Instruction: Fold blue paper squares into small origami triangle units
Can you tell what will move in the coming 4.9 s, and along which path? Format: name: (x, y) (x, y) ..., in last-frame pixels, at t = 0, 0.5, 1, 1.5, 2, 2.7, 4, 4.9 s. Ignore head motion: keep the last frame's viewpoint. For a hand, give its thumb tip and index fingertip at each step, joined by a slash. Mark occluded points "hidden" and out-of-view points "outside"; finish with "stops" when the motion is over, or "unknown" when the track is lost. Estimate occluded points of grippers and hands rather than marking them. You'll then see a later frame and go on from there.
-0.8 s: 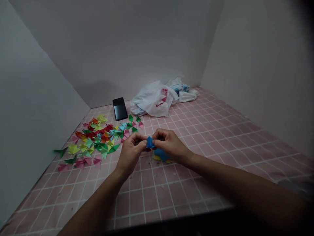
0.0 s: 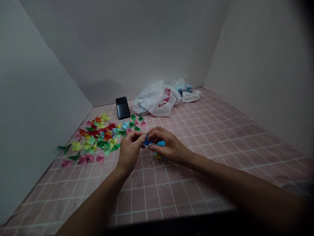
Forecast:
small folded blue paper: (147, 140) (152, 140) (152, 140) (151, 141) (151, 145) (152, 136) stops
left hand: (148, 135)/(147, 137) (152, 137)/(151, 139) (153, 137)/(153, 139) (152, 137)/(151, 139) (152, 137)/(150, 141) (153, 137)/(152, 139) (156, 138)/(153, 143) (152, 136)/(148, 144)
right hand: (151, 146)/(150, 144) (153, 141)/(155, 144) (154, 140)/(157, 144) (152, 141)/(155, 145) (149, 142)/(154, 145) (153, 136)/(158, 141) stops

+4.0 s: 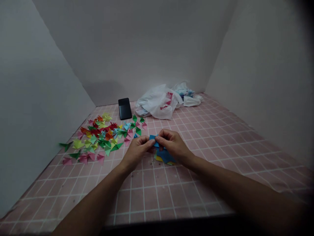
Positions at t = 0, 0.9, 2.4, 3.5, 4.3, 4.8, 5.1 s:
left hand: (157, 140)/(154, 145) (154, 137)/(150, 145) (151, 136)/(148, 144) (149, 135)/(148, 141) (152, 137)/(150, 145) (153, 138)/(152, 144) (152, 136)/(151, 141)

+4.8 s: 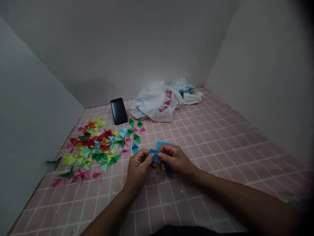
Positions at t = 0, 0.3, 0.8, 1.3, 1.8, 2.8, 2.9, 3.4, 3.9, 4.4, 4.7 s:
left hand: (155, 154)/(154, 159) (154, 152)/(153, 155) (156, 154)/(153, 157) (156, 155)/(151, 154) (154, 156)/(151, 146) (158, 159)/(154, 148) (157, 158)/(154, 148) (158, 158)/(155, 148) (160, 160)/(157, 149) stops
right hand: (156, 154)/(159, 159) (158, 149)/(160, 156) (157, 155)/(161, 155) (157, 156)/(159, 153) (157, 156)/(158, 155) (157, 156)/(155, 152) (157, 156)/(156, 152) (157, 156)/(158, 154) (159, 154)/(164, 156) stops

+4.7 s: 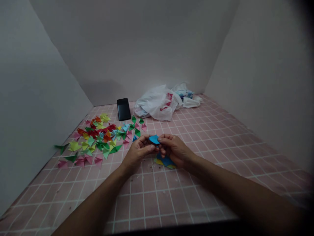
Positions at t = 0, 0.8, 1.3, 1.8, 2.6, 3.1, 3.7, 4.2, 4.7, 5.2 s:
left hand: (157, 146)/(155, 138) (160, 147)/(157, 139) (160, 148)/(157, 140) (155, 144)/(153, 141) (156, 146)/(153, 140) (152, 145)/(154, 137) (151, 141)/(150, 141) (152, 141)/(149, 142) (152, 142)/(147, 138) (153, 144)/(149, 133)

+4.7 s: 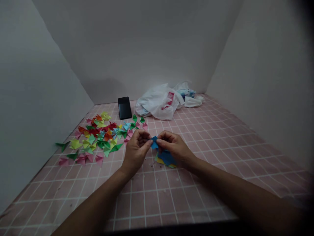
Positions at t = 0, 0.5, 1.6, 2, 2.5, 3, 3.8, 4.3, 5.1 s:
left hand: (153, 141)/(148, 136) (155, 142)/(150, 132) (155, 142)/(154, 145) (157, 143)/(155, 147) (157, 142)/(151, 147) (158, 144)/(154, 148) (157, 141)/(152, 147) (156, 145)/(153, 152) (155, 144)/(151, 153)
right hand: (155, 141)/(159, 143) (157, 140)/(160, 143) (155, 143)/(158, 143) (157, 139)/(162, 146) (156, 140)/(161, 146) (157, 141)/(162, 149) stops

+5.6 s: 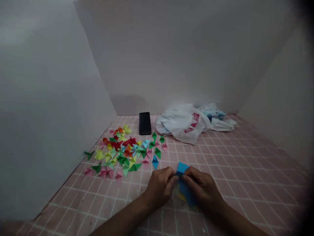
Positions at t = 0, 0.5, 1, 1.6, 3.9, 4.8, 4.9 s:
small folded blue paper: (180, 176) (193, 162) (185, 167) (182, 167) stops
left hand: (177, 177)/(173, 183) (161, 161)/(161, 169) (149, 124)/(138, 119) (151, 122)/(140, 116) (142, 119)/(144, 121) unknown
right hand: (183, 175)/(186, 185) (194, 164)/(195, 171) (189, 168)/(188, 175) (187, 167)/(186, 176) stops

